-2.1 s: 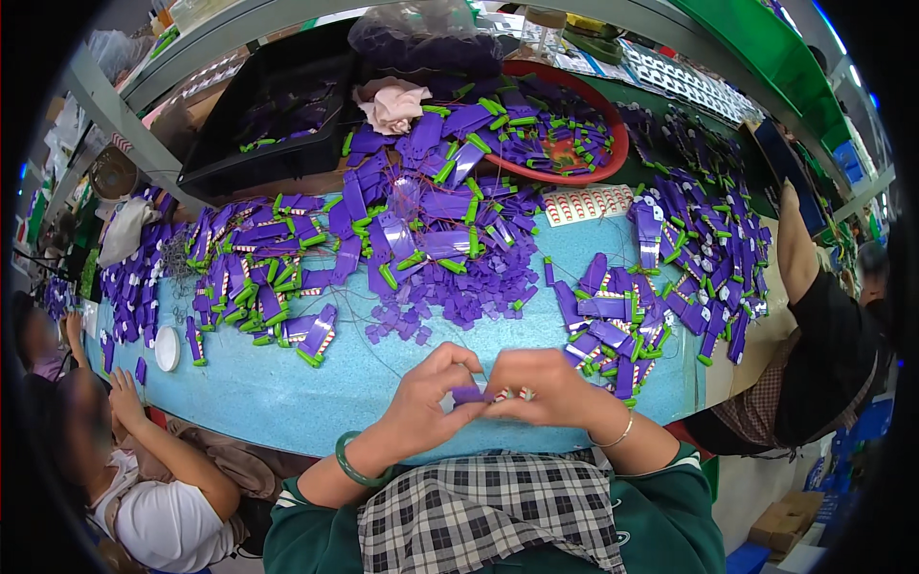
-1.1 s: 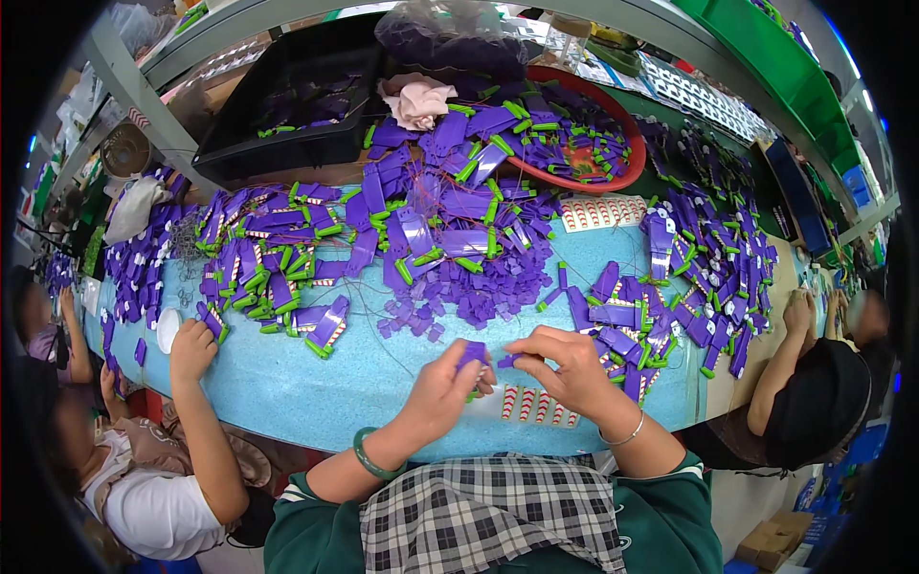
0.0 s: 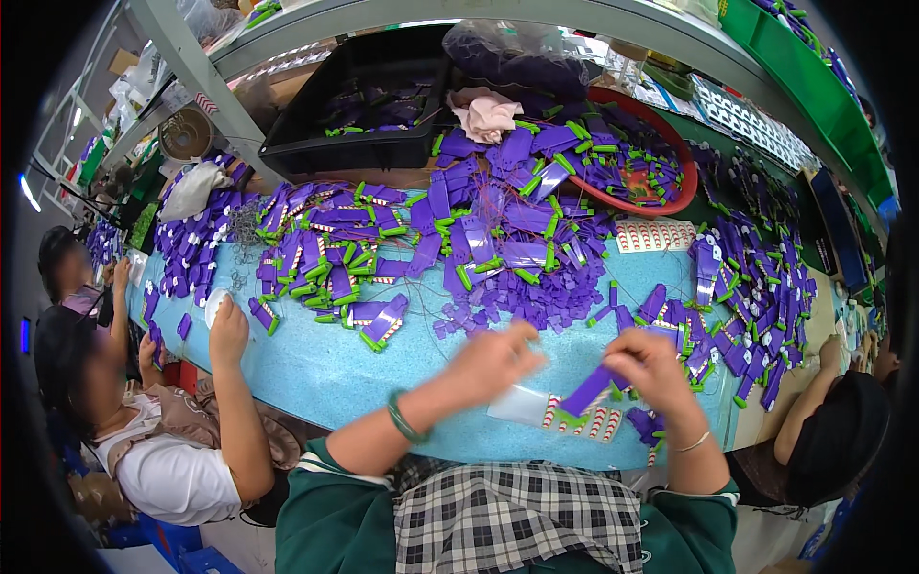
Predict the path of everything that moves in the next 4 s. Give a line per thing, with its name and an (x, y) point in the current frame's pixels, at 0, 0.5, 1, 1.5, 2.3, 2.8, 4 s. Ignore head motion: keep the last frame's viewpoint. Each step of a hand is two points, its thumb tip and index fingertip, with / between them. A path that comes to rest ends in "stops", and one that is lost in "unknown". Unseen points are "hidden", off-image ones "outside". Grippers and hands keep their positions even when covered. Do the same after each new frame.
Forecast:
purple toy body with green tip: (587, 393) (655, 340) stops
purple toy body with green tip: (425, 254) (422, 252) (506, 373) (521, 374) (531, 364) (533, 363) (554, 401)
red-and-white teeth sticker: (551, 412) (551, 412) (541, 411) (558, 398) (551, 372) (552, 372) (530, 415)
left hand: (535, 348)/(522, 341) (425, 267)/(408, 261) (446, 342)/(517, 348) (526, 393)/(532, 376) (528, 376)/(538, 352) (530, 389)/(544, 353) (550, 396)/(552, 431)
right hand: (607, 362)/(612, 360) (552, 411)/(553, 394) (543, 401)/(543, 397) (563, 395)/(571, 391) (544, 387)/(551, 388) (543, 387)/(552, 385) (537, 400)/(527, 393)

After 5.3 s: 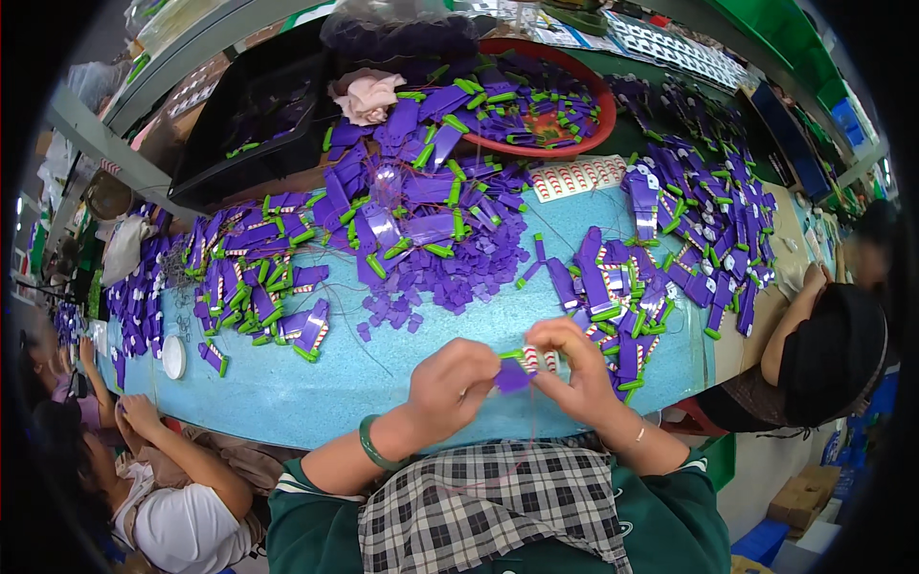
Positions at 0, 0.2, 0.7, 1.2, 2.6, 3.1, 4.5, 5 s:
purple toy body with green tip: (513, 373) (581, 297) (514, 357) (496, 358) (341, 339) (467, 354) hidden hidden
purple toy body with green tip: (382, 227) (382, 227) (382, 227) (382, 227) (382, 227) (382, 227) (383, 237) (369, 315)
red-and-white teeth sticker: (580, 316) (596, 303) (534, 346) hidden (359, 333) hidden hidden hidden
narrow purple jaw piece with green tip: (528, 273) (535, 268) (504, 372) (479, 353) (306, 341) hidden hidden hidden
small purple plastic clip: hidden hidden hidden hidden (504, 275) (486, 356) hidden hidden
left hand: (491, 373)/(496, 371) (532, 303)/(528, 293) (498, 372)/(506, 363) (469, 365)/(467, 346) (344, 326)/(353, 313) (472, 362)/(476, 358) (392, 223)/(375, 233) (376, 318)/(381, 299)
right hand: (527, 365)/(526, 359) (574, 321)/(574, 310) (530, 366)/(518, 351) (518, 372)/(510, 350) (518, 288)/(512, 279) (494, 349)/(497, 347) (503, 370)/(502, 350) (494, 369)/(492, 357)

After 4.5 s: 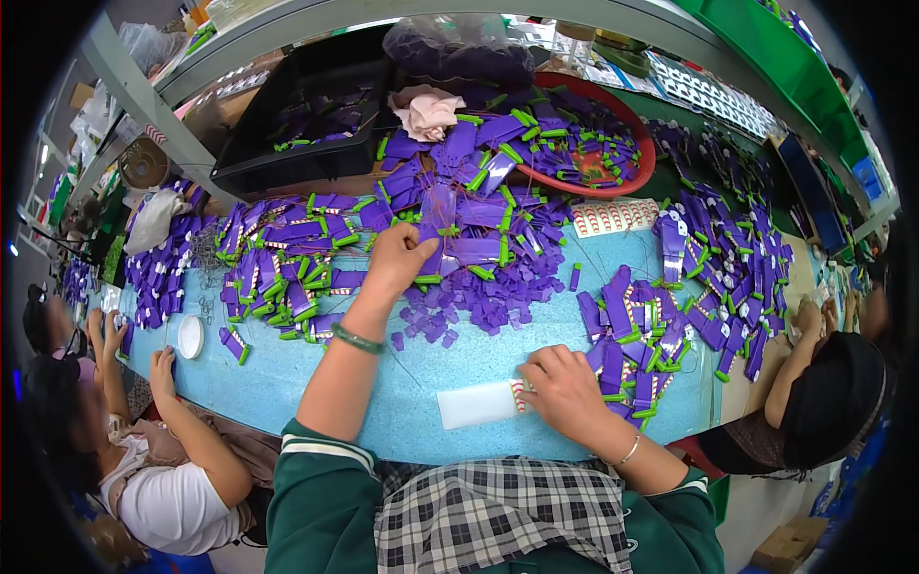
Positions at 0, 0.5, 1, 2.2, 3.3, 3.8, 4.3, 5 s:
purple toy body with green tip: (428, 253) (431, 326) (488, 386) (469, 376) (485, 364) (495, 379) (501, 385) (513, 408)
sheet of red-and-white teeth stickers: (508, 400) (502, 395) (509, 394) (491, 370) (495, 361) stops
red-and-white teeth sticker: (518, 396) (518, 396) (516, 394) (498, 367) (505, 368) (513, 380) (518, 389) (492, 420)
left hand: (437, 240)/(418, 247) (433, 329)/(436, 312) (505, 397)/(502, 396) (495, 384)/(493, 385) (497, 393)/(506, 353) (508, 402)/(518, 376) (515, 407)/(523, 389) (514, 401)/(522, 429)
right hand: (527, 392)/(528, 374) (518, 391)/(518, 379) (525, 380)/(527, 370) (519, 381)/(525, 356) (503, 385)/(514, 380) (510, 388)/(527, 389) (516, 397)/(531, 396) (505, 400)/(495, 395)

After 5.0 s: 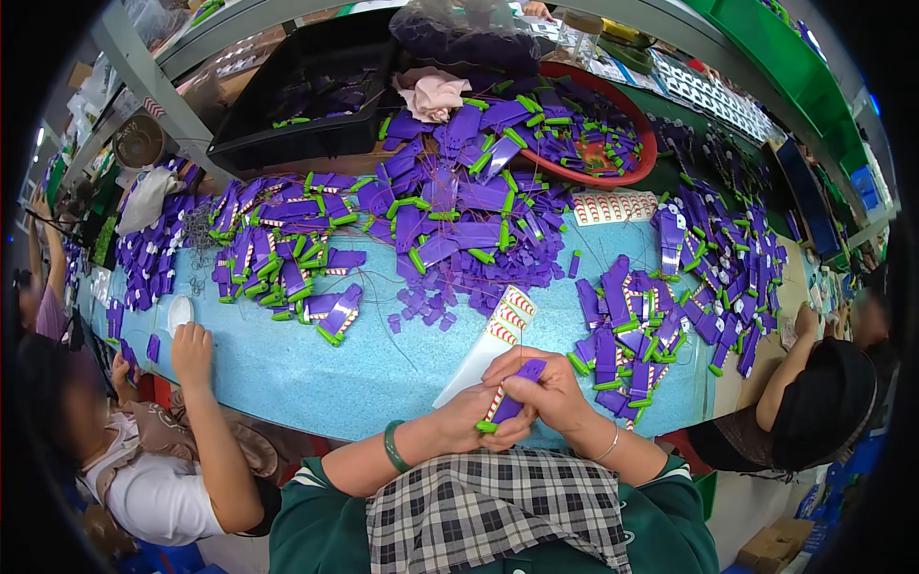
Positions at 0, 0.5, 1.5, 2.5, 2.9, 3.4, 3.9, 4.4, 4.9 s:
purple toy body with green tip: (513, 393) (501, 375) (547, 328) (519, 347) (531, 358) (497, 364) (487, 362) (419, 321) (427, 322)
red-and-white teeth sticker: (494, 405) (518, 378) hidden hidden hidden (513, 356) (476, 342) (435, 325) (442, 330)
narrow purple jaw piece with green tip: hidden hidden hidden (506, 358) (512, 352) (533, 373) hidden hidden hidden
left hand: (513, 387)/(521, 415) (494, 390)/(492, 396) (534, 338)/(534, 329) (510, 366)/(511, 345) (507, 360)/(508, 342) (517, 374)/(518, 363) (490, 375)/(483, 370) (418, 311)/(429, 305) (433, 315)/(444, 310)
right hand: (505, 385)/(493, 380) (518, 357)/(513, 362) (545, 349)/(545, 334) (537, 363)/(520, 347) (553, 372)/(551, 352) (528, 386)/(529, 366) (542, 334)/(549, 328) (567, 279)/(567, 276) (563, 288)/(558, 282)

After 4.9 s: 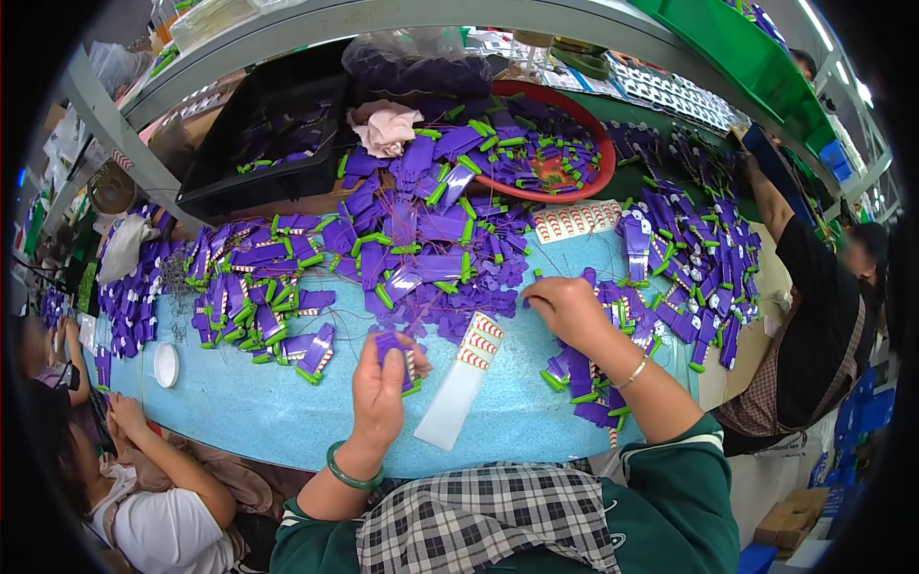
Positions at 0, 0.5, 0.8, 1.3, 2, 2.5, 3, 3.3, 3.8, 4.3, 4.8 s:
purple toy body with green tip: (395, 359) (476, 394) (479, 395) (495, 406) hidden hidden hidden hidden hidden hidden hidden
purple toy body with green tip: (439, 267) (439, 267) (439, 267) (439, 267) (428, 295) (420, 381) (397, 393) (443, 392) (450, 398) (449, 376) (451, 375)
sheet of red-and-white teeth stickers: (461, 380) (461, 380) (461, 380) (461, 380) (458, 383) (468, 421) (461, 416) (448, 419) stops
red-and-white teeth sticker: (474, 359) (474, 359) (474, 359) (474, 359) (478, 396) (481, 420) (479, 416) (481, 420) (479, 403) (472, 382) (474, 377)
small purple plastic clip: (526, 301) (488, 385) (490, 387) hidden hidden hidden hidden hidden hidden hidden hidden
left hand: (400, 351)/(410, 345) (489, 406)/(482, 395) (488, 404)/(485, 398) (509, 399)/(509, 403) (430, 285)/(424, 290) (430, 391)/(431, 367) (408, 403)/(413, 383) (450, 404)/(457, 386) (470, 408)/(469, 408) (453, 388)/(458, 358) (459, 398)/(466, 359)
right hand: (528, 309)/(523, 303) (495, 390)/(504, 382) (494, 387)/(504, 380) (514, 387)/(521, 378) (484, 357)/(475, 349) (496, 418)/(486, 395) (485, 418)/(479, 399) (484, 409)/(482, 401) (488, 396)/(492, 384) (474, 393)/(477, 388) (472, 391)/(476, 385)

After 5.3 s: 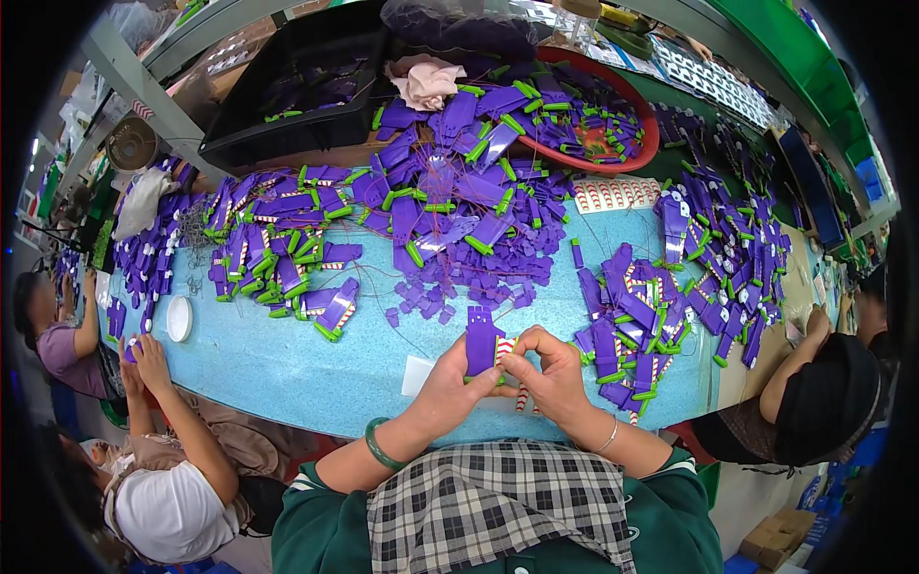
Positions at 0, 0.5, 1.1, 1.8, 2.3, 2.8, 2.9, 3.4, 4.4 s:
purple toy body with green tip: (481, 346) (497, 372) (497, 378) (516, 408) (565, 308) (546, 324) (541, 326) (559, 318) (522, 369)
red-and-white teeth sticker: (504, 350) (494, 381) (513, 375) (512, 380) (541, 350) (564, 324) (559, 326) (577, 315) (529, 362)
narrow purple jaw piece with green tip: hidden hidden hidden hidden hidden hidden hidden (483, 240) (515, 340)
left hand: (502, 370)/(505, 341) (491, 356)/(513, 381) (480, 377)/(485, 382) (491, 399)/(498, 403) (539, 316)/(538, 306) (487, 238)/(491, 228) (489, 237)/(492, 226) (478, 247)/(478, 227) (479, 372)/(483, 355)
right hand: (502, 361)/(512, 358) (487, 382)/(489, 350) (515, 353)/(506, 350) (512, 389)/(513, 414) (557, 334)/(558, 317) (551, 346)/(544, 330) (547, 348)/(540, 335) (562, 340)/(560, 312) (545, 379)/(518, 356)

